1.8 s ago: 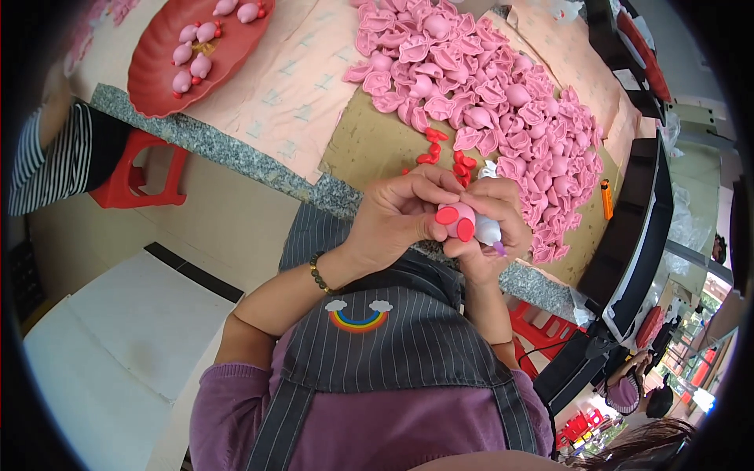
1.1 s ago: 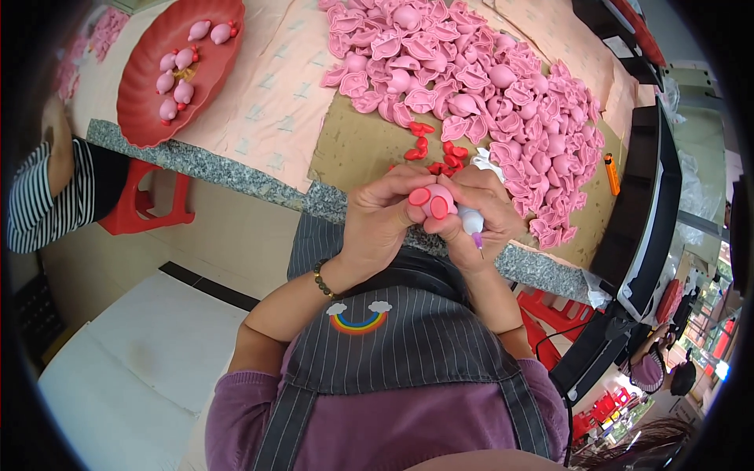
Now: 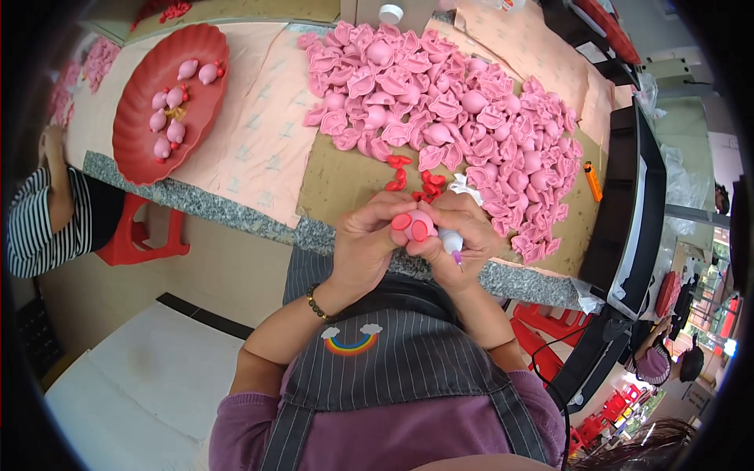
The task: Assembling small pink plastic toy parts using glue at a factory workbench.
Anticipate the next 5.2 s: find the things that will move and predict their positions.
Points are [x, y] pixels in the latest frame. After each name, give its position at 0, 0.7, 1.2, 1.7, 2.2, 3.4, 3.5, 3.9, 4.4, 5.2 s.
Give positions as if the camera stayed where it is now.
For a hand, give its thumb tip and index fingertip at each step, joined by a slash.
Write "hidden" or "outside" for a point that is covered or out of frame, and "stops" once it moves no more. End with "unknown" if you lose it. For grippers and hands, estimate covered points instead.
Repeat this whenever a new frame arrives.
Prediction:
assembled pink toy body with red feet: [413, 226] [411, 215] [409, 208] [407, 205] [408, 225] [444, 237] [442, 238] [438, 239] [432, 222] [433, 227]
small glue bottle with purple nozzle: [450, 241] [449, 233] [447, 230] [446, 226] [432, 251] [469, 254] [466, 256] [463, 257] [451, 247] [445, 254]
left hand: [399, 239]/[411, 207] [398, 223]/[408, 202] [395, 214]/[408, 186] [391, 207]/[404, 182] [385, 222]/[414, 196] [428, 238]/[437, 222] [428, 238]/[437, 222] [422, 238]/[430, 223] [422, 228]/[433, 205] [423, 235]/[433, 207]
right hand: [406, 249]/[424, 208] [405, 237]/[422, 201] [404, 224]/[418, 203] [403, 221]/[416, 202] [387, 245]/[422, 229] [431, 244]/[447, 220] [432, 244]/[447, 222] [427, 245]/[443, 222] [425, 230]/[445, 204] [426, 229]/[443, 208]

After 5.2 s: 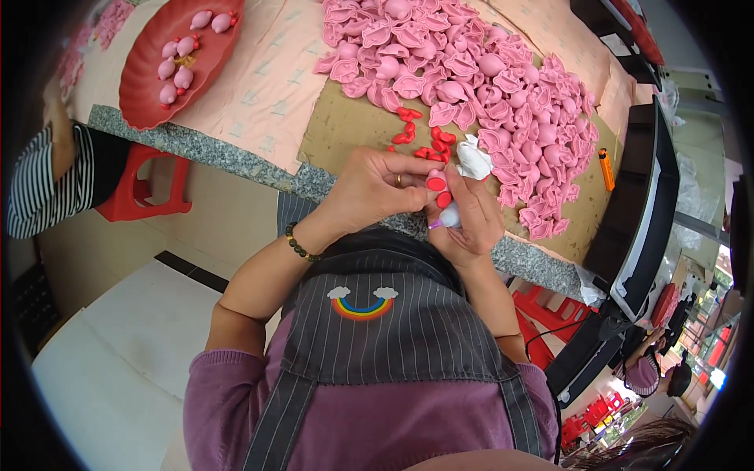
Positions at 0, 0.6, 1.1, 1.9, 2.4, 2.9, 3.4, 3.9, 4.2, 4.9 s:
assembled pink toy body with red feet: [438, 187] [434, 181] [429, 180] [432, 188] [308, 101] [246, 71] [199, 53] stops
small glue bottle with purple nozzle: [449, 217] [456, 207] [461, 203] [462, 217] [445, 212] [460, 187] [422, 188] [466, 202] [463, 195] [469, 198]
pink plastic half shell: [323, 65] [323, 65] [323, 65] [323, 65] [323, 65] [323, 65] [308, 79] [397, 171] [410, 182] [420, 178]
red plastic feet piece: hidden hidden hidden hidden [398, 154] [398, 154] [398, 157] [420, 189] [419, 196] [424, 187]
left hand: [428, 194]/[440, 168] [433, 198]/[449, 160] [419, 188]/[433, 157] [418, 193]/[431, 169] [309, 113]/[305, 92] [264, 53]/[260, 32] [307, 85]/[307, 66] [400, 173]/[410, 153] [405, 178]/[416, 163] [419, 190]/[424, 168]
right hand: [431, 190]/[450, 167] [428, 191]/[447, 165] [417, 199]/[443, 167] [416, 205]/[445, 173] [413, 195]/[421, 178] [435, 166]/[438, 152] [410, 170]/[415, 153] [430, 193]/[433, 191] [426, 188]/[430, 183] [430, 186]/[433, 166]

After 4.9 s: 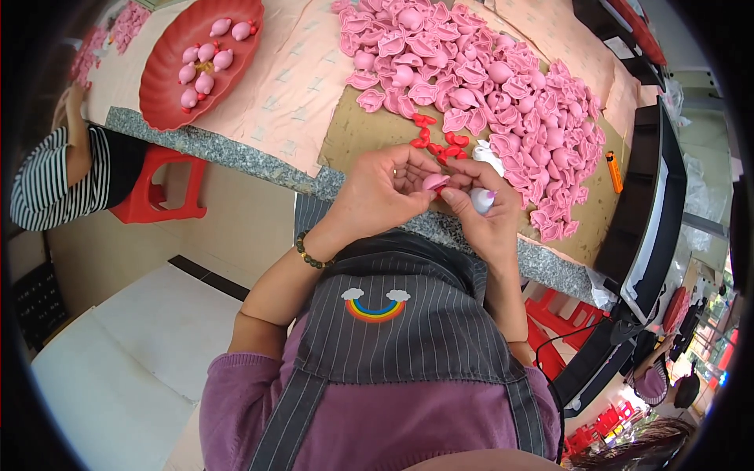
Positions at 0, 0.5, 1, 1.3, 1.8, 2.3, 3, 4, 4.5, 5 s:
small glue bottle with purple nozzle: [482, 200] [493, 198] [484, 196] [479, 209] [487, 199] [487, 200] [490, 193] [498, 211] stops
pink plastic half shell: [435, 181] [445, 175] [449, 172] [446, 182] [442, 175] [445, 188] [428, 161] [436, 175] stops
red plastic feet piece: [438, 190] [449, 187] [435, 174] [431, 177] [427, 172] [431, 183] [413, 164] [422, 174] stops
left hand: [434, 193]/[439, 172] [441, 193]/[447, 162] [438, 186]/[432, 137] [431, 190]/[431, 136] [430, 185]/[440, 143] [428, 189]/[440, 168] [412, 161]/[430, 144] [425, 186]/[436, 157] stops
right hand: [445, 189]/[447, 170] [457, 177]/[462, 168] [457, 178]/[450, 162] [454, 187]/[449, 171] [450, 183]/[451, 166] [450, 188]/[446, 173] [478, 206]/[479, 181] [474, 212]/[493, 197] [471, 212]/[491, 198] [467, 214]/[490, 197]

